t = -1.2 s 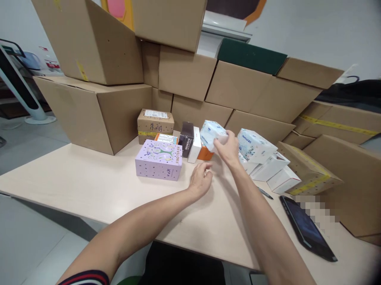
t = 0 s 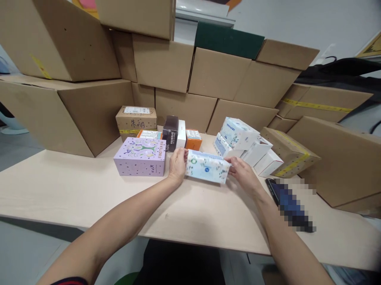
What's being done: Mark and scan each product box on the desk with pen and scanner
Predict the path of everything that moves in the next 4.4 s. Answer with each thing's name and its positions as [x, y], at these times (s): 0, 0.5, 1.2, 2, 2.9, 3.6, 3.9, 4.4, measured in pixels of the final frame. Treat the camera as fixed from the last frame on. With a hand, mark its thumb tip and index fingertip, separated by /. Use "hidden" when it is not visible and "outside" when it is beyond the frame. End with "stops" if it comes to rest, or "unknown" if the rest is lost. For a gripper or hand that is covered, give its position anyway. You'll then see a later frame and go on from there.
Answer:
white and blue tissue pack: [208, 166] [208, 170] [209, 166] [223, 173] [215, 161] [217, 166] stops
pen: [248, 178] [248, 178] hidden hidden [238, 168] [246, 172] stops
left hand: [182, 148]/[189, 153] [185, 150]/[190, 155] [190, 150]/[193, 150] [216, 190]/[209, 160] [209, 173]/[206, 144] [208, 175]/[213, 154] stops
right hand: [230, 158]/[224, 160] [226, 160]/[218, 166] [226, 160]/[225, 155] [239, 160]/[237, 160] [246, 174]/[244, 173] [236, 167]/[231, 165] [231, 168]/[226, 164] [230, 167]/[225, 164]

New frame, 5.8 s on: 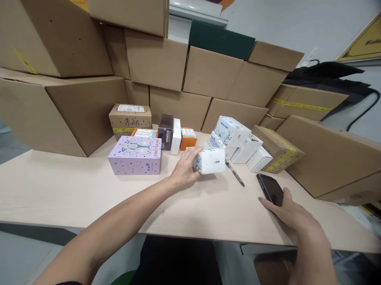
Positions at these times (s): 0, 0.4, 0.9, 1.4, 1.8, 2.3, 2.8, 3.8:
white and blue tissue pack: [210, 161] [209, 159] [200, 147] [188, 148] [188, 148] [188, 148] [188, 148] [199, 154]
black handheld scanner: hidden [263, 189] [228, 163] [222, 161] [216, 162] [219, 161] [217, 160] [293, 193]
left hand: [201, 169]/[204, 148] [199, 168]/[202, 146] [199, 157]/[192, 135] [201, 160]/[201, 155] [201, 150]/[210, 158] [205, 147]/[210, 157] [203, 149]/[208, 156] [192, 156]/[189, 132]

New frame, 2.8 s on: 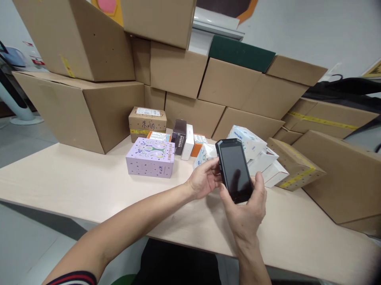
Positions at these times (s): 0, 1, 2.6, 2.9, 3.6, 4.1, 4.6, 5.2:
white and blue tissue pack: [206, 154] [215, 163] hidden [319, 152] [316, 153] stops
small orange box: [199, 144] [199, 144] [199, 144] [199, 144] [199, 142] [220, 170] [226, 163] [222, 168]
black handheld scanner: [235, 170] [314, 216] [305, 224] stops
left hand: [219, 157]/[223, 165] [206, 163]/[205, 139] [211, 181]/[219, 173] [210, 181]/[216, 177] [205, 181]/[207, 184] [200, 171]/[200, 159] [206, 168]/[211, 154] [209, 177]/[208, 156]
right hand: [220, 184]/[259, 171] [297, 215]/[345, 211] unknown

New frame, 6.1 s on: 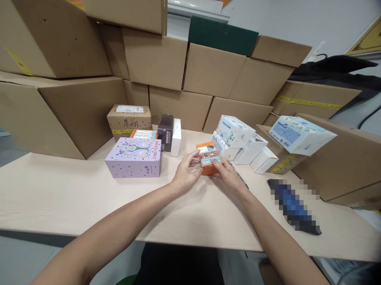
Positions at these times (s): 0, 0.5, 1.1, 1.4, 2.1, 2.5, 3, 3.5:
pen: [243, 180] [238, 172] [234, 164] [232, 160] [244, 154] [256, 157] [246, 165] [242, 173]
left hand: [204, 168]/[200, 150] [209, 177]/[194, 145] [207, 173]/[196, 146] [202, 159]/[194, 148] [203, 156]/[198, 152] [202, 155]/[197, 154] [201, 156]/[198, 152] [201, 157]/[200, 153]
right hand: [214, 159]/[209, 154] [222, 155]/[210, 154] [221, 154]/[212, 159] [226, 159]/[226, 163] [237, 157]/[237, 158] [250, 157]/[245, 151] [234, 155]/[229, 157] [223, 160]/[220, 162]

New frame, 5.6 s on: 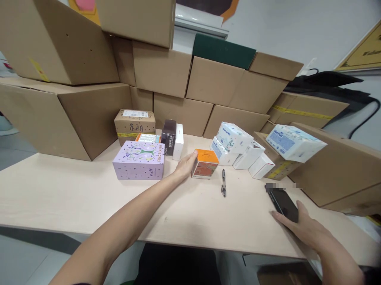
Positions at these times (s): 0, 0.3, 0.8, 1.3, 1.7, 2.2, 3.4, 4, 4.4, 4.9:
small orange box: [205, 163] [196, 160] [196, 160] [196, 160] [196, 160] [196, 160] [205, 162] [214, 165] [212, 158] [204, 150]
black handheld scanner: [284, 205] [278, 201] [235, 167] [222, 169] [221, 170] [220, 169] [282, 203] [285, 210] stops
left hand: [195, 150]/[196, 155] [201, 161]/[202, 165] [215, 168]/[226, 171] [207, 158]/[221, 161] [208, 159]/[220, 162] [206, 159]/[219, 161] [203, 168]/[202, 149] [211, 176]/[209, 155] [203, 173]/[207, 152] [207, 188]/[207, 192]
right hand: [272, 204]/[296, 201] [270, 204]/[293, 199] [228, 179]/[255, 163] [214, 181]/[242, 164] [214, 182]/[241, 164] [213, 181]/[240, 163] [270, 204]/[303, 202] [245, 191]/[257, 173] [212, 167]/[216, 149] [205, 150]/[210, 145]

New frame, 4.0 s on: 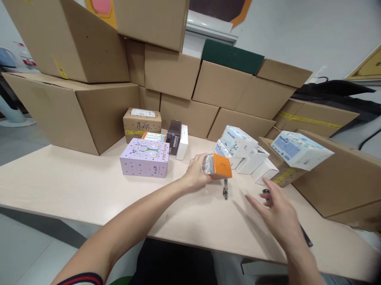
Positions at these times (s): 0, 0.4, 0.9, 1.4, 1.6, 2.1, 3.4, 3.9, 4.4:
small orange box: [218, 166] [216, 160] [208, 152] [217, 149] stops
flat white box: [182, 142] [182, 142] [182, 142] [183, 141] [189, 144] [208, 158] [209, 157] [210, 162] [207, 164]
left hand: [214, 178]/[213, 157] [206, 174]/[211, 154] [209, 189]/[209, 193] [212, 186]/[212, 182] [209, 194]/[211, 198] [196, 163]/[200, 162] [188, 151]/[186, 142] [185, 145]/[189, 151] [190, 159]/[189, 147]
right hand: [248, 195]/[261, 178] [215, 168]/[220, 152] [209, 152]/[214, 148] [181, 145]/[187, 139] [194, 149]/[197, 143] [226, 172]/[225, 165] [228, 174]/[230, 162] [228, 179]/[226, 166] [228, 174]/[229, 166]

